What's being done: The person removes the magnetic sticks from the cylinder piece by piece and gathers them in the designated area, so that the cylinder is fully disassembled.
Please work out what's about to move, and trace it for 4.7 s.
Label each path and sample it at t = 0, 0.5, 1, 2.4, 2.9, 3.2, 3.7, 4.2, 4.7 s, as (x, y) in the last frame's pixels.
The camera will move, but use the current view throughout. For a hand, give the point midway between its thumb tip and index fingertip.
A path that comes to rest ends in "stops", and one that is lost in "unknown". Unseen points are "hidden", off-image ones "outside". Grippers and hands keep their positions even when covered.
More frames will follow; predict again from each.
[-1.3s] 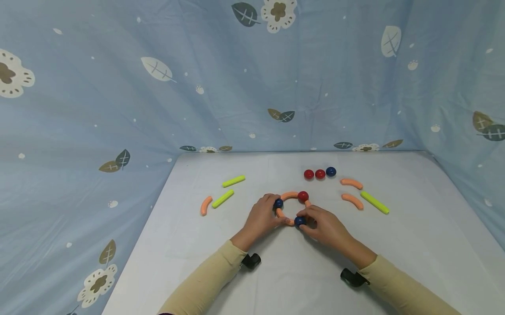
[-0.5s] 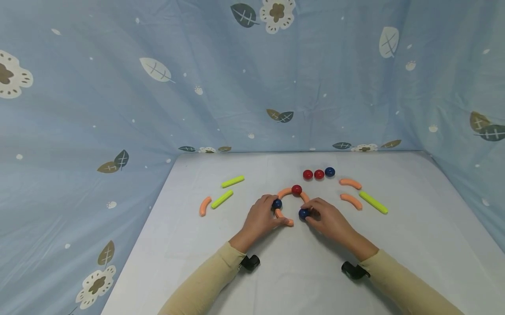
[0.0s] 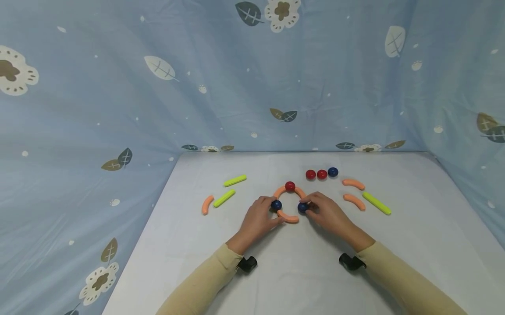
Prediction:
orange curved magnetic stick: (287, 219) (288, 219) (289, 219) (297, 219) (321, 209) (331, 203) (333, 202) stops
right hand: (303, 209) (304, 207) (295, 216) (295, 222) (322, 212) (332, 204) (335, 204) (334, 201) (313, 205)

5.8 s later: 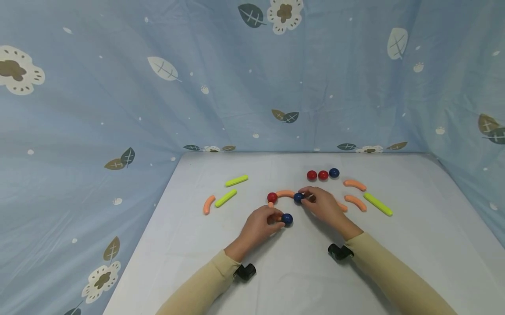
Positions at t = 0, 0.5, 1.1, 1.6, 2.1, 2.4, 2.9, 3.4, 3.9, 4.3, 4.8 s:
blue magnetic ball: (287, 219) (291, 220) (291, 220) (291, 219) (292, 221) (293, 222) (297, 223) (310, 190) (303, 177) stops
orange curved magnetic stick: (273, 209) (277, 217) stops
left hand: (283, 223) (276, 215) (271, 203) (273, 205) stops
right hand: (300, 197) (303, 198) (298, 212) (289, 222) (290, 224) (292, 225) (296, 225) (308, 192) (301, 179) stops

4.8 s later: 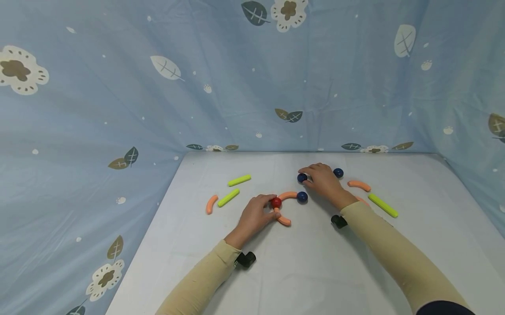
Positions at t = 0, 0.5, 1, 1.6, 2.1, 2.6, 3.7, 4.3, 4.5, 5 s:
blue magnetic ball: (302, 197) (302, 197) (301, 197) (301, 196) (300, 196) (301, 196) (308, 194) (312, 183) stops
right hand: (301, 178) (301, 182) (301, 194) (300, 197) (299, 199) (298, 198) (306, 195) (310, 185) stops

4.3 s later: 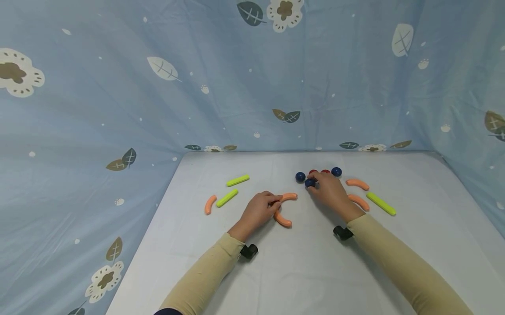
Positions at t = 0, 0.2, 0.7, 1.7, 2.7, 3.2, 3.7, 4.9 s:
orange curved magnetic stick: (282, 220) (282, 220) (282, 220) (284, 220) (284, 220) (284, 220) (303, 218) (336, 215)
right hand: (308, 184) (309, 184) (309, 184) (303, 197) (283, 223) (284, 223) (303, 221) (338, 218)

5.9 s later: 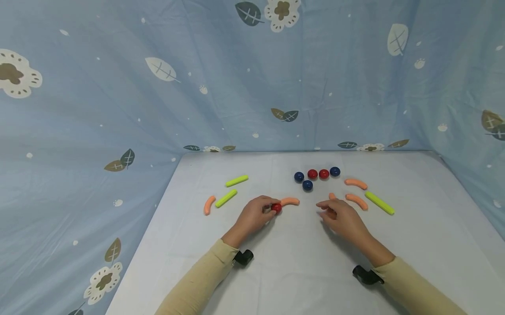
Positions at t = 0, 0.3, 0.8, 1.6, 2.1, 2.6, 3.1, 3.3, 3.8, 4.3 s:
red magnetic ball: (276, 207) (277, 210) (277, 211) (277, 211) (276, 211) (276, 211) (276, 211) (276, 211) (274, 209) (259, 193)
orange curved magnetic stick: (290, 201) (291, 202) (292, 206) (290, 210) (291, 211) (303, 202) (307, 199) (307, 199) (305, 199) hidden
left hand: (277, 209) (280, 212) (280, 214) (276, 214) (276, 214) (276, 214) (276, 214) (276, 214) (274, 211) (259, 195)
right hand: (319, 212) (308, 211) (296, 208) (288, 212) (289, 213) (302, 203) (309, 201) (309, 202) (303, 200) (291, 211)

